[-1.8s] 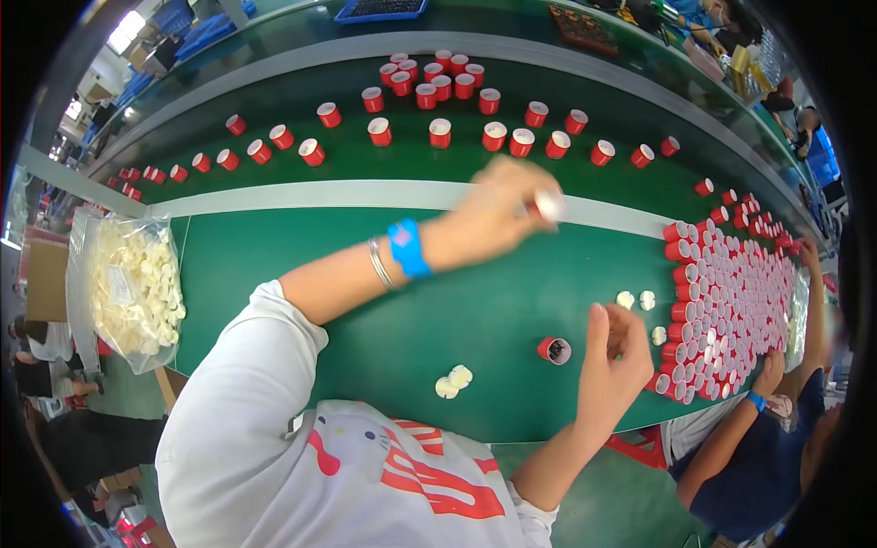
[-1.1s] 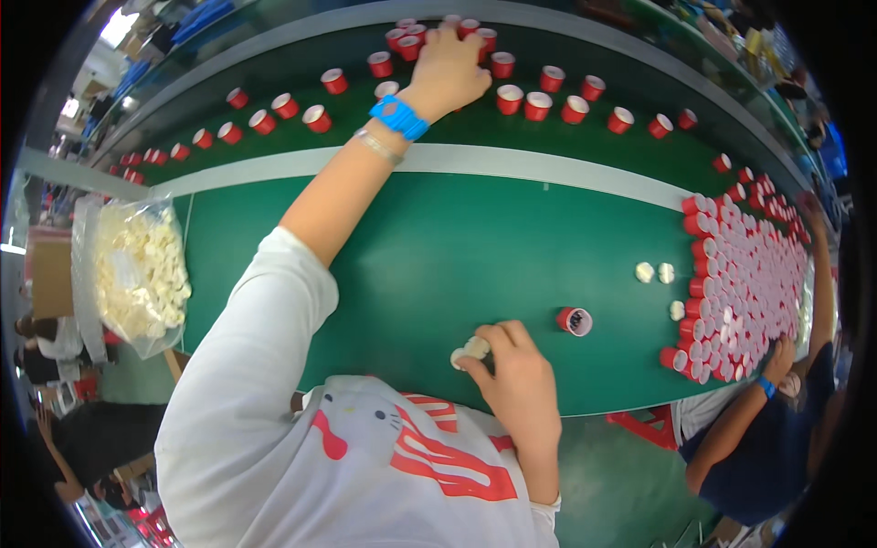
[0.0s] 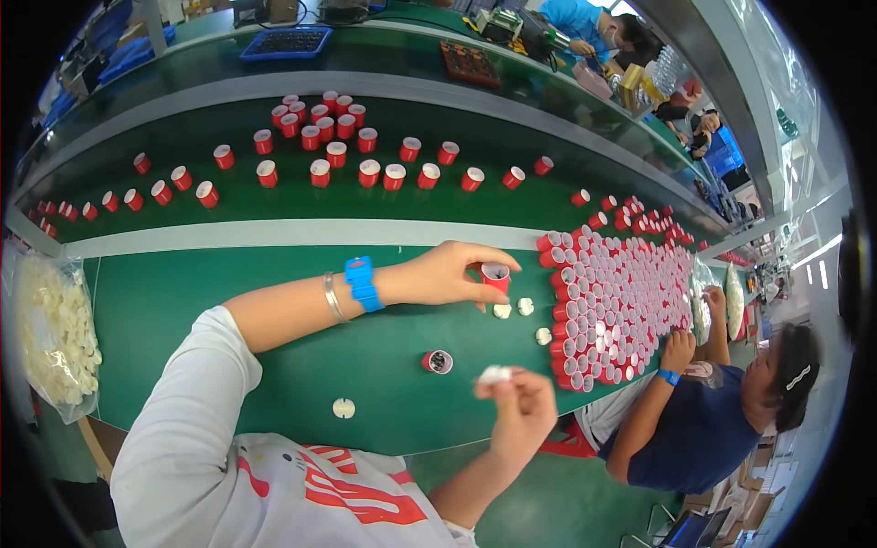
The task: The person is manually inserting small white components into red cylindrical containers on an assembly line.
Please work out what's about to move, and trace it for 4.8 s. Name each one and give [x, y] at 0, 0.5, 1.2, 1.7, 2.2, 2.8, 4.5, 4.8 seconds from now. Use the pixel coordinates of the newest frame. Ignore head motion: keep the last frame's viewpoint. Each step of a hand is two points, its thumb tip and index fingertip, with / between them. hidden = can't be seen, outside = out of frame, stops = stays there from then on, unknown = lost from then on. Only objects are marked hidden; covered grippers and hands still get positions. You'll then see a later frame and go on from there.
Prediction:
red cylindrical container: [495, 277] [460, 272] [476, 291] [472, 294] [472, 306] hidden [449, 189] [449, 189]
small white round component: [495, 375] [488, 291] [504, 298] [474, 295] hidden hidden hidden hidden
small white round component: [343, 408] [343, 408] [343, 408] [343, 408] [343, 408] [343, 408] [485, 272] [484, 277]
left hand: [497, 304]/[518, 271] [457, 300]/[475, 273] [469, 305]/[489, 281] [465, 305]/[484, 286] [464, 309]/[485, 296] [452, 200]/[462, 187] [453, 290]/[462, 265] [449, 295]/[467, 258]
right hand: [502, 377]/[508, 373] [496, 301]/[495, 298] [510, 306]/[508, 301] [483, 298]/[484, 303] [476, 299]/[481, 305] [370, 410]/[378, 391] [502, 280]/[499, 273] [494, 283]/[492, 278]

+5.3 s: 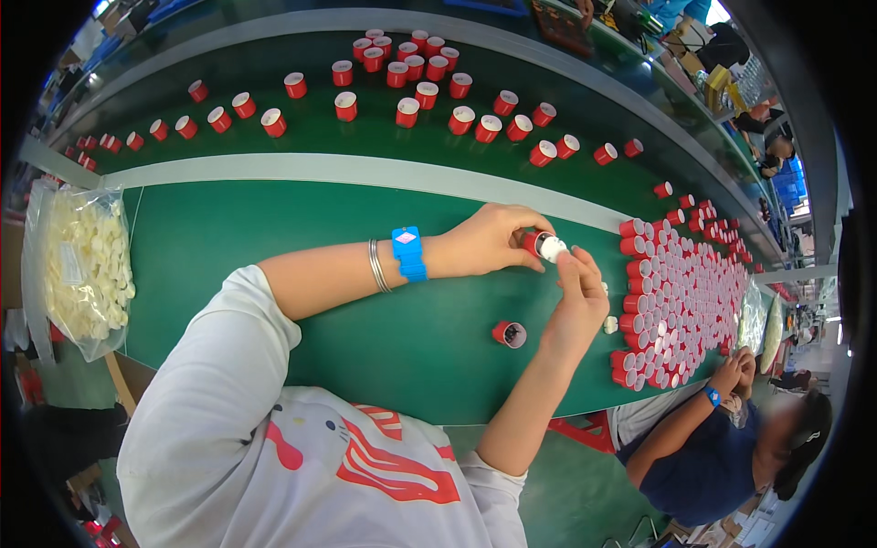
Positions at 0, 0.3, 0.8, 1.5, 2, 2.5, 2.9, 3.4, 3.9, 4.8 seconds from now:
red cylindrical container: [537, 244] [536, 251] [537, 265] [576, 213] [602, 177] stops
red cylindrical container: hidden hidden hidden hidden hidden [610, 235] [586, 252] [579, 262] [582, 267] [580, 273]
small white round component: hidden hidden hidden [575, 284] [596, 293] [621, 304] [616, 280] [600, 273] [589, 270] hidden
left hand: [534, 267]/[552, 239] [532, 263]/[550, 242] [528, 269]/[550, 255] [594, 182]/[605, 167] [628, 302]/[643, 301] [608, 241]/[617, 228] [580, 273]/[597, 240] [569, 286]/[591, 259] [572, 281]/[592, 261] [570, 283]/[589, 268]
right hand: [567, 257]/[563, 256] [548, 254]/[553, 254] [541, 258]/[543, 262] [556, 283]/[579, 295] [586, 303]/[589, 315] [619, 308]/[619, 309] [619, 283]/[614, 281] [605, 281]/[600, 276] [587, 269]/[588, 273] [581, 266]/[586, 269]

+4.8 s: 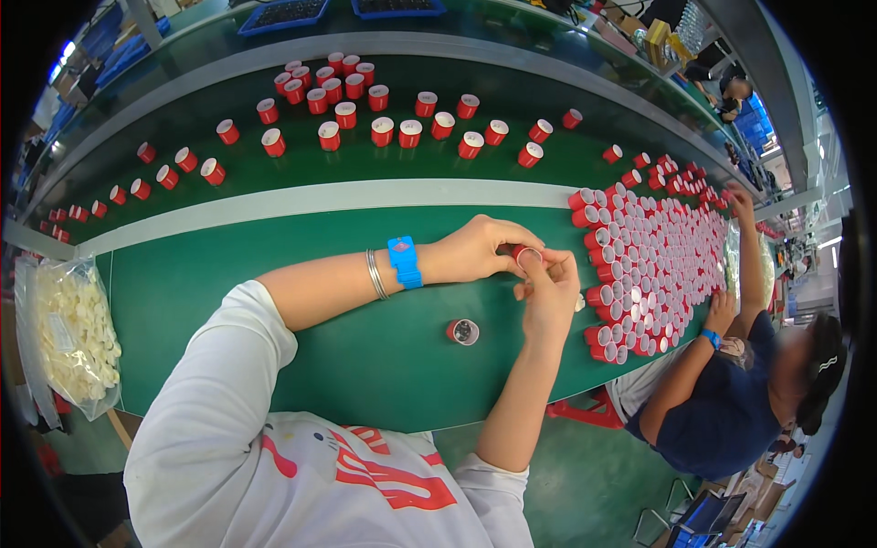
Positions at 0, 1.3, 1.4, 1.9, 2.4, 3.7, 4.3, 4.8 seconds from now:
red cylindrical container: [525, 256] [500, 149] stops
red cylindrical container: hidden [578, 197] [577, 194] [533, 221] [519, 233] hidden [429, 150] [429, 150]
small white round component: hidden [563, 266] [558, 267] [569, 251] [534, 234] hidden hidden hidden
small white round component: [580, 301] hidden hidden hidden hidden [578, 295] [561, 302] [546, 308]
left hand: [520, 269]/[538, 249] [565, 206]/[582, 182] [570, 206]/[584, 184] [537, 243]/[549, 209] [519, 252]/[539, 224] [434, 157]/[438, 138] [593, 339]/[603, 331] [583, 256]/[596, 236]
right hand: [528, 249]/[536, 251] [561, 269]/[568, 262] [558, 270]/[563, 269] [576, 257]/[580, 254] [546, 239]/[545, 241] [575, 289]/[582, 301] [551, 305]/[560, 306] [546, 321]/[552, 312]

